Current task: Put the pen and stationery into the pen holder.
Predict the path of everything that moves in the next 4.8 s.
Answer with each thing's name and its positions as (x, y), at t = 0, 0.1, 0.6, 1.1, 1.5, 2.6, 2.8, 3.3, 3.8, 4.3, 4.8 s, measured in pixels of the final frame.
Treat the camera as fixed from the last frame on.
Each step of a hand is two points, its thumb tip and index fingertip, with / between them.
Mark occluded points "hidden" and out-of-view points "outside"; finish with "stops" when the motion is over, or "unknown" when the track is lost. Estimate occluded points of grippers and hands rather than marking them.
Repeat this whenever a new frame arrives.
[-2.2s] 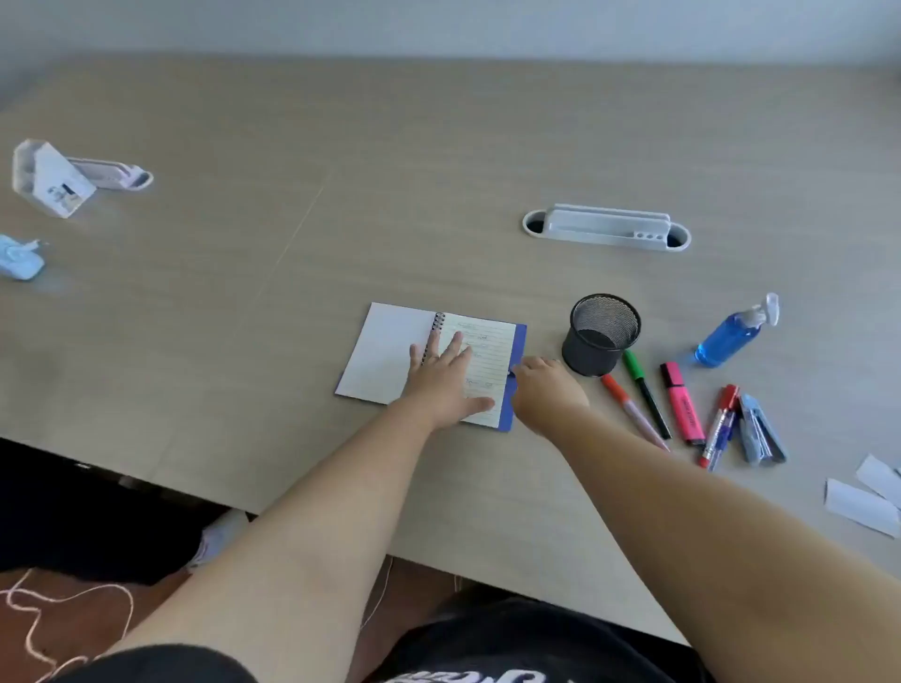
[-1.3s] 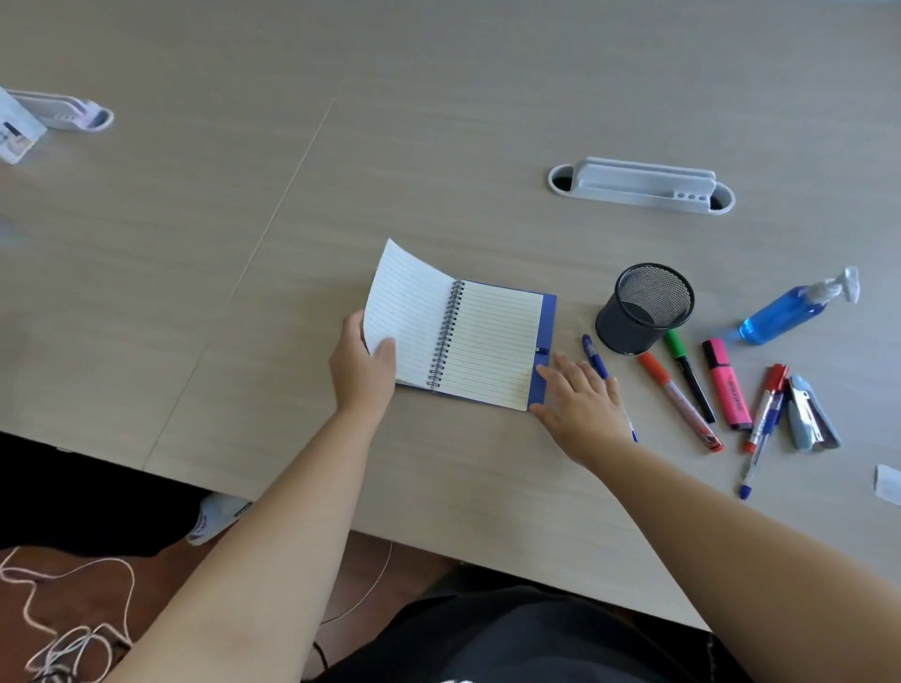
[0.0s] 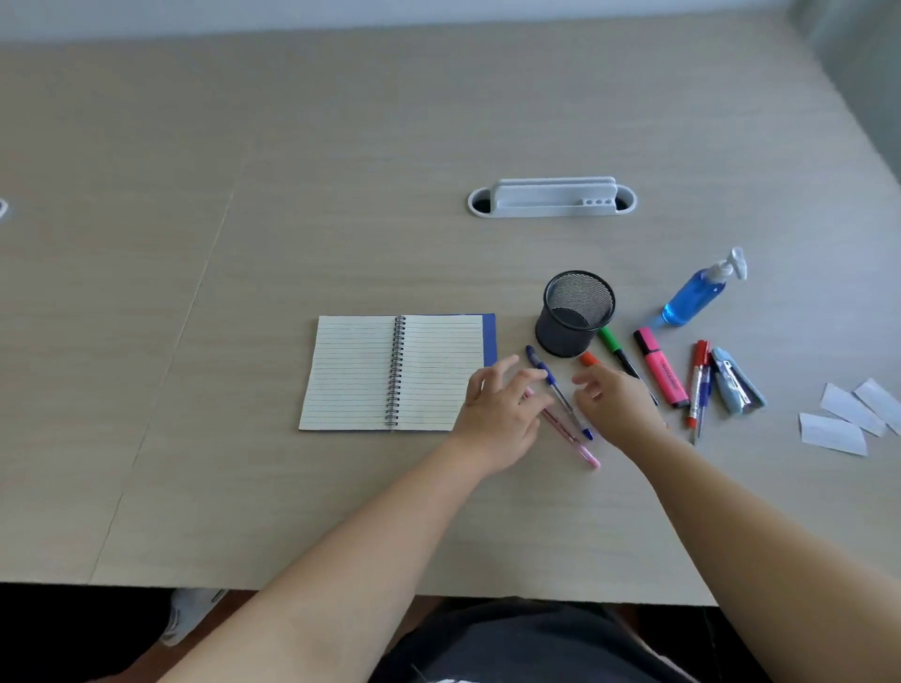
pink pen: (570, 438) (570, 436) (560, 402) (571, 292) (583, 296) (617, 306) stops
blue ballpoint pen: (558, 391) (558, 391) (586, 402) (674, 320) (630, 269) (602, 286) stops
orange-capped marker: (591, 362) (591, 362) (591, 362) (591, 362) (591, 362) (629, 409) (633, 310) (635, 306) (677, 276) stops
green-capped black marker: (625, 362) (625, 362) (625, 362) (625, 362) (625, 362) (661, 361) (713, 329) (720, 254) (690, 271) stops
pink highlighter: (662, 368) (662, 368) (662, 368) (662, 368) (662, 368) (662, 368) (662, 368) (662, 368) (662, 368) (672, 367) (691, 340)
blue ballpoint pen: (701, 404) (701, 404) (701, 404) (701, 404) (701, 404) (701, 404) (701, 404) (701, 404) (701, 404) (733, 427) (769, 443)
left hand: (526, 425)/(540, 409) (535, 409)/(542, 393) (551, 393)/(547, 386) (569, 271)/(565, 270) (582, 313)/(583, 298) (574, 406)/(584, 396) (563, 328)/(574, 307) (583, 313)/(578, 290) (587, 332)/(582, 293) (678, 374)/(670, 351) (657, 356)/(676, 295)
right hand: (582, 394)/(574, 384) (576, 401)/(569, 387) (605, 422)/(611, 428) (654, 357)/(657, 345) (609, 285)/(611, 281) (647, 386)/(655, 383) (671, 354)/(683, 347) (658, 271)/(650, 266) (657, 303)/(645, 303) (713, 419)/(709, 406) (718, 437)/(722, 384)

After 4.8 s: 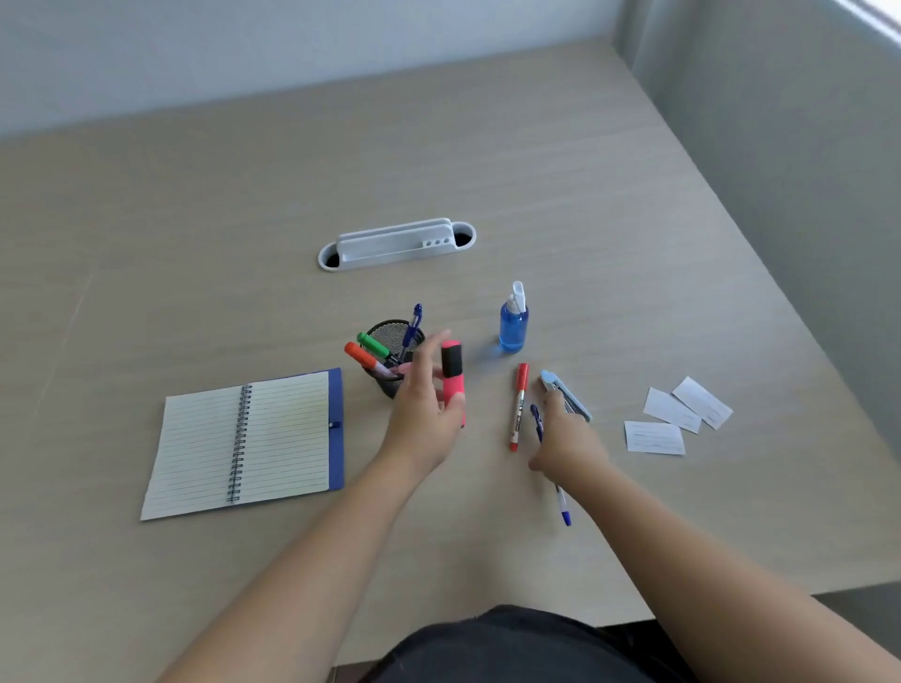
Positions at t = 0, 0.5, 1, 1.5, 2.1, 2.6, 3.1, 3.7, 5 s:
pink highlighter: (453, 383) (347, 235) stops
blue ballpoint pen: (552, 466) (475, 327) (313, 258) stops
red and white marker: (518, 407) (518, 407) (518, 407) (497, 401) (421, 328) (305, 245) stops
light blue stapler: (566, 396) (566, 396) (566, 396) (566, 396) (566, 396) (551, 388) (539, 380) (440, 339) (338, 267)
black mesh pen holder: (396, 358) (396, 358) (396, 358) (397, 357) (401, 356) (408, 355) (408, 349) (404, 365) (392, 338)
left hand: (455, 395)/(452, 337) (388, 370)/(385, 343) (392, 378)/(341, 323) (403, 375)/(338, 311) (396, 375)/(357, 309) (391, 372)/(398, 313) (443, 349)/(367, 297) (408, 396)/(381, 298) (370, 351)/(358, 323)
right hand: (544, 457)/(548, 404) (472, 335)/(472, 293) (433, 347)/(430, 329) (497, 399)/(512, 367) (425, 332)/(422, 307) (546, 408)/(559, 380) (537, 381)/(530, 365) (440, 342)/(438, 324) (441, 356)/(413, 333)

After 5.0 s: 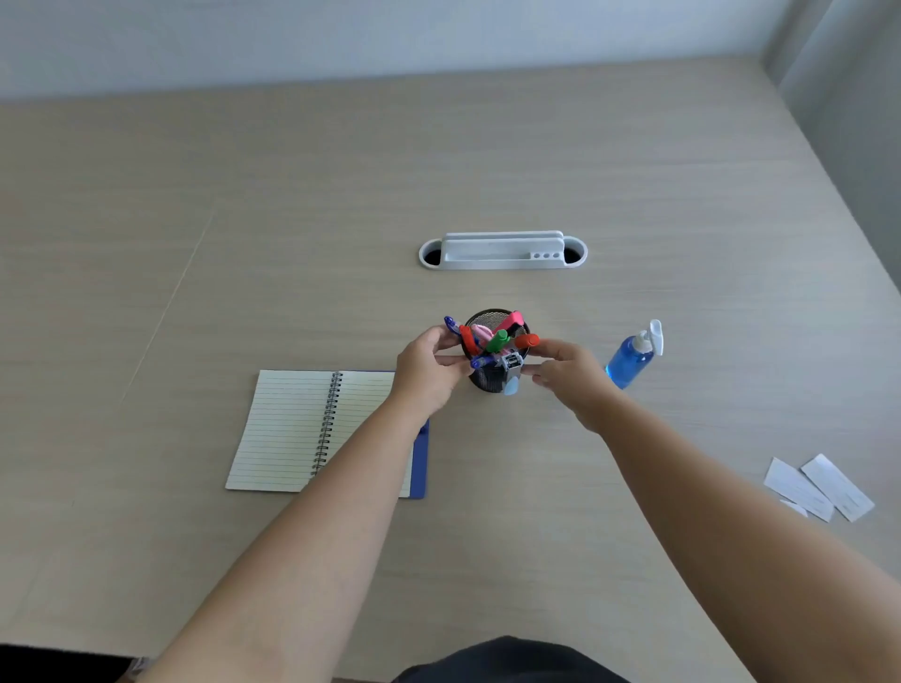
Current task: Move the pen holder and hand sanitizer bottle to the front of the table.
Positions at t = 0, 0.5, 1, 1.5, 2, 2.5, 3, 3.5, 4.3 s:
black mesh pen holder: (494, 352) (461, 290) (457, 270) stops
blue hand sanitizer pump bottle: (632, 358) (632, 358) (632, 358) (632, 358) (632, 358) (625, 345) (542, 264) (530, 257) (524, 256)
left hand: (475, 365)/(466, 332) (442, 295)/(440, 272) (435, 273)/(436, 251) (425, 306)/(412, 276) (500, 389)/(487, 354) (511, 389)/(488, 351) stops
right hand: (547, 383)/(517, 352) (497, 313)/(474, 287) (484, 288)/(470, 263) (503, 311)/(498, 285) (619, 384)/(671, 364) (603, 358)/(628, 337) (529, 280)/(542, 260) (519, 272)/(533, 257) (513, 274)/(542, 243)

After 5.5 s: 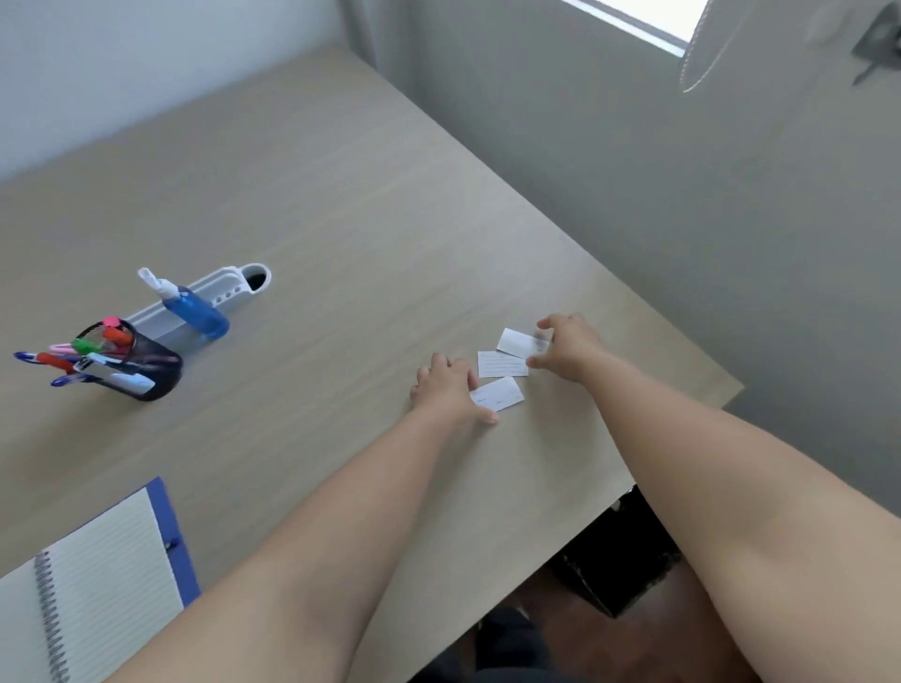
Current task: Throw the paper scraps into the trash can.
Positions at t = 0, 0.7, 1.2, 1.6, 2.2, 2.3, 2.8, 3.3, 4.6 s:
white paper scrap: (497, 394) (495, 394) (505, 392) (508, 384) (509, 383) (510, 383) (509, 385) (666, 431) (643, 508)
white paper scrap: (503, 365) (503, 365) (503, 365) (528, 377) (527, 374) (528, 373) (597, 399) (677, 429) (648, 505)
white paper scrap: (522, 344) (519, 350) (514, 357) (528, 353) (536, 331) (533, 331) (544, 332) (723, 434) (653, 502)
left hand: (497, 415)/(473, 387) (486, 417)/(475, 386) (501, 408)/(489, 361) (502, 400)/(485, 373) (503, 400)/(485, 374) (503, 401)/(485, 375) (504, 403)/(491, 385) (673, 438)/(670, 427) (628, 537)/(605, 533)
right hand: (526, 361)/(539, 327) (525, 366)/(538, 340) (528, 371)/(530, 344) (535, 376)/(543, 363) (525, 355)/(533, 352) (520, 355)/(532, 349) (526, 352)/(542, 347) (714, 438)/(708, 428) (656, 566)/(663, 567)

